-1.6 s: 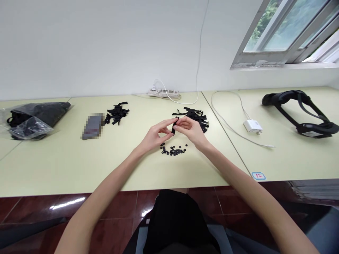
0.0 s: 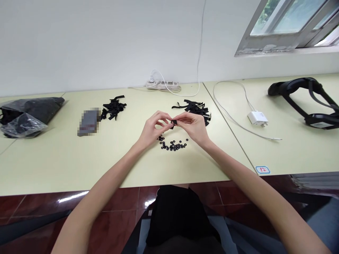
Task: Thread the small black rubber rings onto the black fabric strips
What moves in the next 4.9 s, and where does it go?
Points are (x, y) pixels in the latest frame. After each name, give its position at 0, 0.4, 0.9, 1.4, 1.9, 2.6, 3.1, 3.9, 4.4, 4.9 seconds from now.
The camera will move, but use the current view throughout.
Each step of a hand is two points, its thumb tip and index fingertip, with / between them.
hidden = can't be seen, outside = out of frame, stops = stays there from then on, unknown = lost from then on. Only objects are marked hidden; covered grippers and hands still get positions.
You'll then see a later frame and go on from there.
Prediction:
black fabric strip: (174, 123) (174, 125) (168, 120) (170, 123) (172, 124) (175, 128) (175, 128) (176, 127) (181, 131) (182, 131)
small black rubber ring: hidden hidden (172, 140) (172, 131) (175, 122) hidden hidden hidden hidden hidden
left hand: (175, 125)/(173, 121) (174, 126)/(171, 125) (168, 121)/(166, 122) (167, 122)/(169, 123) (168, 124)/(173, 124) (169, 127)/(172, 127) (169, 126)/(171, 125) (172, 128)/(172, 128) (176, 129)/(176, 128) (176, 130)/(176, 129)
right hand: (172, 121)/(173, 121) (173, 123)/(172, 124) (172, 139)/(172, 140) (174, 133)/(175, 134) (175, 123)/(175, 121) (173, 125)/(174, 127) (173, 123)/(175, 127) (174, 126)/(177, 125) (175, 126)/(179, 123) (173, 127)/(180, 127)

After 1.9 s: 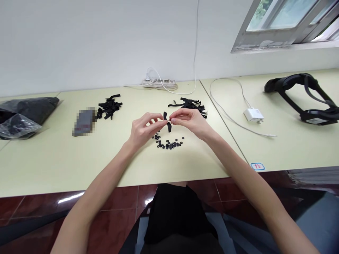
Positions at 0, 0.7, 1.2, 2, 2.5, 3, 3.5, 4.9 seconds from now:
black fabric strip: (167, 122) (170, 126) (170, 126) (171, 125) (176, 129) (177, 129) (173, 125) (168, 119)
left hand: (163, 123)/(168, 123) (165, 125)/(168, 126) (164, 124)/(166, 124) (167, 126)/(167, 126) (171, 127)/(171, 126) (171, 128)/(171, 127) (169, 125)/(170, 122) (167, 118)/(164, 115)
right hand: (169, 121)/(170, 120) (167, 123)/(169, 126) (168, 121)/(170, 126) (168, 124)/(172, 123) (169, 124)/(174, 121) (168, 125)/(175, 125) (170, 120)/(173, 120) (169, 119)/(169, 121)

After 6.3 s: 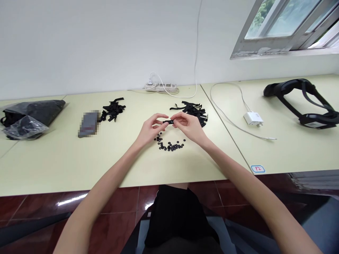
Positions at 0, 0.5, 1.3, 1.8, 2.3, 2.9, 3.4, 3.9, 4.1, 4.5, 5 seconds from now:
black fabric strip: (169, 122) (169, 122) (112, 108) hidden hidden hidden hidden hidden hidden hidden hidden
black fabric strip: hidden hidden hidden (194, 114) (173, 118) (157, 118) (158, 119) (161, 119) (161, 120) (160, 118) (164, 121)
small black rubber ring: hidden hidden hidden hidden hidden hidden (160, 140) (162, 132) (167, 129) (170, 121) (168, 124)
left hand: (170, 123)/(169, 119) (168, 122)/(166, 120) (112, 107)/(110, 106) (145, 113)/(149, 110) (171, 123)/(172, 121) (164, 118)/(163, 117) (164, 118)/(160, 118) (164, 118)/(160, 118) (166, 119)/(162, 118) (166, 117)/(165, 117) (165, 117)/(166, 118)
right hand: (174, 121)/(172, 121) (178, 119)/(175, 118) (194, 115)/(192, 115) (191, 115)/(191, 114) (173, 119)/(176, 120) (171, 131)/(169, 132) (165, 141)/(162, 143) (163, 135)/(163, 138) (166, 128)/(167, 128) (170, 121)/(172, 120) (168, 126)/(168, 125)

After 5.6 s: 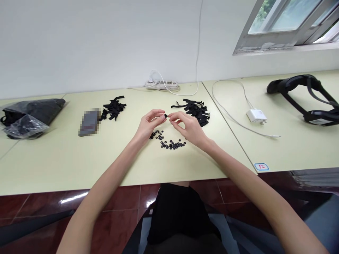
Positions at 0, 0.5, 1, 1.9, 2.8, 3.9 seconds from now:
black fabric strip: (165, 116) (168, 120) (170, 116) (173, 114) (170, 121) (166, 118)
left hand: (167, 117)/(165, 115) (171, 121)/(169, 117) (173, 123)/(172, 114) (176, 125)/(173, 109) (173, 124)/(169, 124) (166, 117)/(166, 118)
right hand: (172, 122)/(169, 124) (171, 120)/(171, 120) (171, 120)/(173, 119) (170, 119)/(174, 118) (168, 124)/(172, 124) (171, 126)/(172, 127)

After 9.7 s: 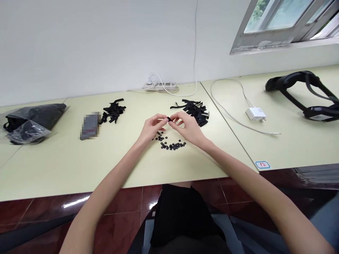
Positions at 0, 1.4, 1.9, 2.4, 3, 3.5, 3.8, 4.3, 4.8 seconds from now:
black fabric strip: (169, 119) (116, 111) hidden hidden hidden hidden hidden hidden hidden
black fabric strip: (177, 107) (177, 107) (177, 107) (175, 107) (178, 110) (175, 113) (174, 115) (165, 120) (166, 118)
left hand: (170, 119)/(168, 120) (116, 108)/(117, 107) (129, 105)/(131, 101) (159, 120)/(165, 119) (159, 120)/(165, 118) (159, 123)/(167, 122) (159, 122)/(166, 120) (164, 117)/(162, 119) (165, 118)/(162, 119)
right hand: (169, 121)/(170, 122) (179, 121)/(177, 124) (177, 116)/(173, 112) (176, 117)/(172, 111) (174, 113)/(168, 111) (178, 117)/(172, 114) (177, 114)/(172, 114) (170, 119)/(166, 123) (166, 119)/(162, 115)

